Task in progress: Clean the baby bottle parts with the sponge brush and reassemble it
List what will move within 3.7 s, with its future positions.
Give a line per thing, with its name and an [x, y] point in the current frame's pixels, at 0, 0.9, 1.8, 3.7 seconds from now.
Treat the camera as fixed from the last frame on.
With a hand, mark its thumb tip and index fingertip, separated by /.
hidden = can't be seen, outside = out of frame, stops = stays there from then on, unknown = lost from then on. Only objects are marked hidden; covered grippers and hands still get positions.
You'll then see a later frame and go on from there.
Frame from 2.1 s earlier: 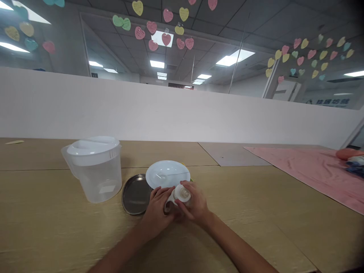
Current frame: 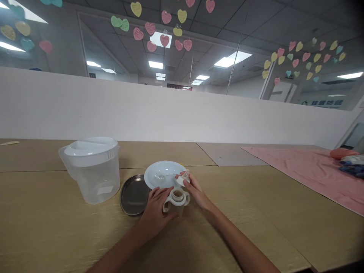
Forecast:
white collar ring with nipple: [183, 179] [189, 178] [192, 180] [172, 179]
right hand: [185, 180]/[181, 175] [183, 182]/[188, 176] [190, 181]/[187, 179] [181, 183]/[178, 184]

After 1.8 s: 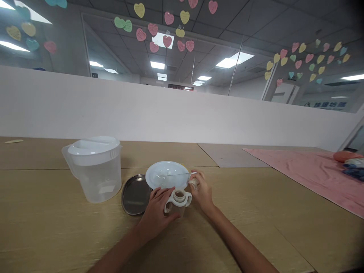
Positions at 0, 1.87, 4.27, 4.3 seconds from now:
white collar ring with nipple: [193, 181] [174, 179] stops
translucent pitcher with white lid: [97, 168] hidden [113, 158] [108, 158]
right hand: [191, 182]/[189, 180] [183, 184]/[179, 184] [182, 200]/[179, 195] [182, 200]/[179, 195]

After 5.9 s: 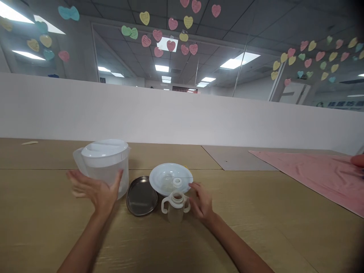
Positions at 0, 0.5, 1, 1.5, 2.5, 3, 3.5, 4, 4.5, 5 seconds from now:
yellow sponge brush with green handle: [196, 186] [196, 186] hidden hidden [192, 186] [195, 176] [193, 170] [190, 161] [187, 162] [186, 163]
clear bottle straw with white end: hidden hidden hidden hidden [169, 180] [168, 160] [171, 159] [177, 163] [173, 163] [171, 160]
right hand: [191, 197]/[190, 187] [195, 190]/[195, 184] [194, 192]/[192, 186] [195, 192]/[192, 186] [195, 192]/[192, 186] [200, 185]/[199, 181] unknown

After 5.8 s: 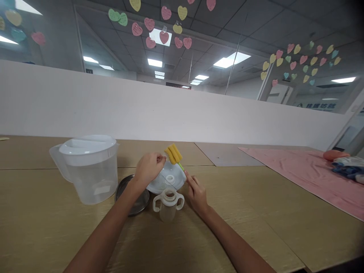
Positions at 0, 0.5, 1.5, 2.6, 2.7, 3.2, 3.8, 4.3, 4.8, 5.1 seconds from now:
clear bottle straw with white end: [164, 157] [163, 155] [158, 150] [168, 160] [168, 159] [165, 156] [165, 156] [165, 152] [167, 158] [166, 159]
left hand: [165, 157]/[163, 165] [163, 154]/[162, 166] [158, 149]/[159, 154] [169, 159]/[168, 165] [168, 159]/[168, 165] [166, 158]/[164, 159] [167, 157]/[167, 162] [166, 153]/[163, 154] [169, 160]/[167, 162] [168, 162]/[167, 165]

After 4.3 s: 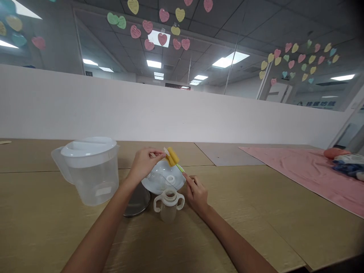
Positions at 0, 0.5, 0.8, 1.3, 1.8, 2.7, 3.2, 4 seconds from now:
clear bottle straw with white end: [165, 152] [167, 159] [166, 160] [164, 158] [163, 156] [167, 160] [154, 150] [164, 154]
left hand: [166, 154]/[163, 154] [169, 160]/[167, 163] [168, 163]/[167, 166] [167, 159]/[164, 162] [164, 158]/[163, 161] [168, 163]/[165, 163] [156, 150]/[153, 153] [164, 155]/[161, 157]

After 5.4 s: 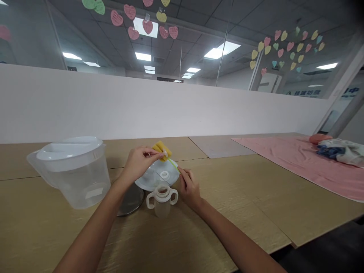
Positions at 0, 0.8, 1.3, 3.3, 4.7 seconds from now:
yellow sponge brush with green handle: [168, 158] [171, 156] [170, 158] [180, 157] [178, 156]
clear bottle straw with white end: [163, 154] [135, 161] [120, 189] stops
left hand: [164, 155]/[162, 156] [138, 159]/[134, 165] [124, 178]/[124, 182] unknown
right hand: [183, 177]/[177, 167] [184, 176]/[179, 167] [182, 176]/[178, 168] [186, 178]/[185, 169] [184, 177]/[182, 168]

